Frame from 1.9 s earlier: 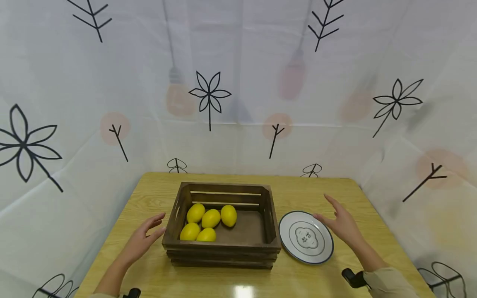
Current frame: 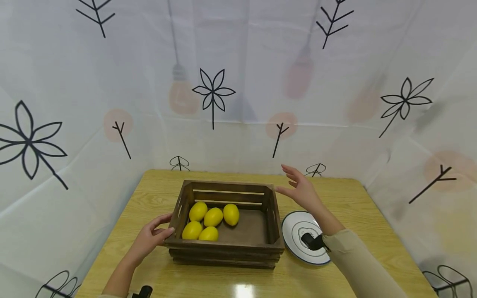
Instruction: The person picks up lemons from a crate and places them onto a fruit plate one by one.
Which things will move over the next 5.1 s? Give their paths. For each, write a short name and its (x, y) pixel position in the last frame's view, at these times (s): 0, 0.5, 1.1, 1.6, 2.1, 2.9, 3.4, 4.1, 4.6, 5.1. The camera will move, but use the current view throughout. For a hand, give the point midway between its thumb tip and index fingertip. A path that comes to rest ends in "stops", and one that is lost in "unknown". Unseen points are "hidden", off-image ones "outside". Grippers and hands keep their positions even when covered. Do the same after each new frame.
right hand: (285, 177) (274, 173) (266, 173) (258, 174) unknown

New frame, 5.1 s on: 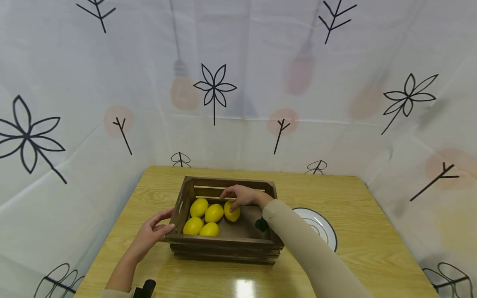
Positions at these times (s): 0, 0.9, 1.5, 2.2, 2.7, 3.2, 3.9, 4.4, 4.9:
yellow lemon: (232, 211) (232, 219) (227, 218) (217, 209) (213, 203) (213, 198) (217, 193) (221, 191) (227, 187)
right hand: (231, 206) (237, 220) (232, 219) (224, 209) (220, 202) (219, 199) (224, 192) (229, 190) (236, 186)

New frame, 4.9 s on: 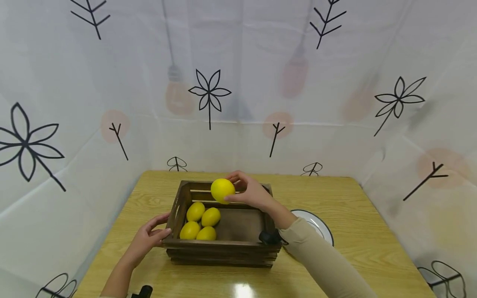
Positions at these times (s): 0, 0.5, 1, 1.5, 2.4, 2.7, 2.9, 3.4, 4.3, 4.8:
yellow lemon: (223, 191) (231, 186) (241, 185) (253, 184) (273, 183) (278, 185) (281, 185) (288, 190) (297, 200) (298, 203)
right hand: (231, 190) (240, 185) (249, 184) (261, 183) (282, 183) (288, 184) (291, 185) (297, 188) (307, 198) (309, 201)

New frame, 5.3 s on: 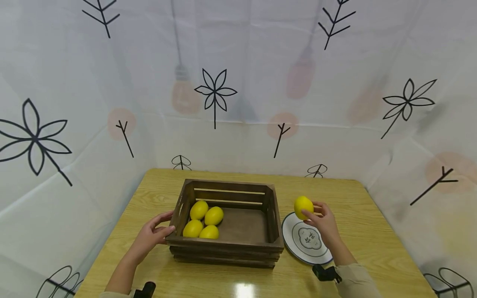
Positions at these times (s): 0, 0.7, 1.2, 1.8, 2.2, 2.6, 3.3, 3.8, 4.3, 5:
yellow lemon: (303, 208) (306, 213) (306, 217) (303, 217) stops
right hand: (314, 207) (316, 212) (315, 215) (313, 215) (312, 215) (314, 215) (317, 206) (316, 200) (311, 193) (304, 187)

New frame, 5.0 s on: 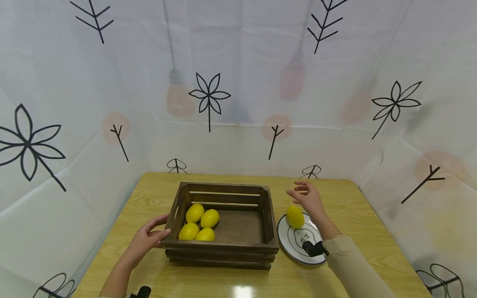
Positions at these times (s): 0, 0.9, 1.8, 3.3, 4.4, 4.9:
right hand: (298, 187) (287, 178) (272, 170) (238, 174) (220, 186) (218, 194)

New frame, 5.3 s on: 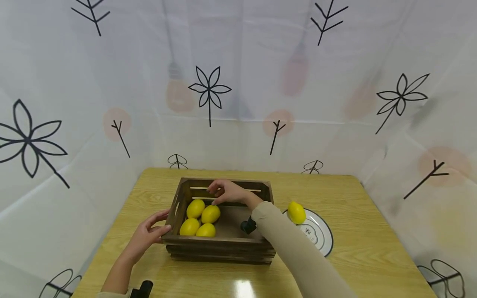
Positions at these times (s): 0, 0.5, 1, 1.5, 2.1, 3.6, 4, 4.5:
yellow lemon: (211, 214) (211, 214) (211, 215) (211, 216) (211, 212) (201, 182) (209, 178) (225, 175)
right hand: (217, 198) (218, 209) (219, 211) (217, 216) (218, 212) (209, 183) (217, 179) (233, 175)

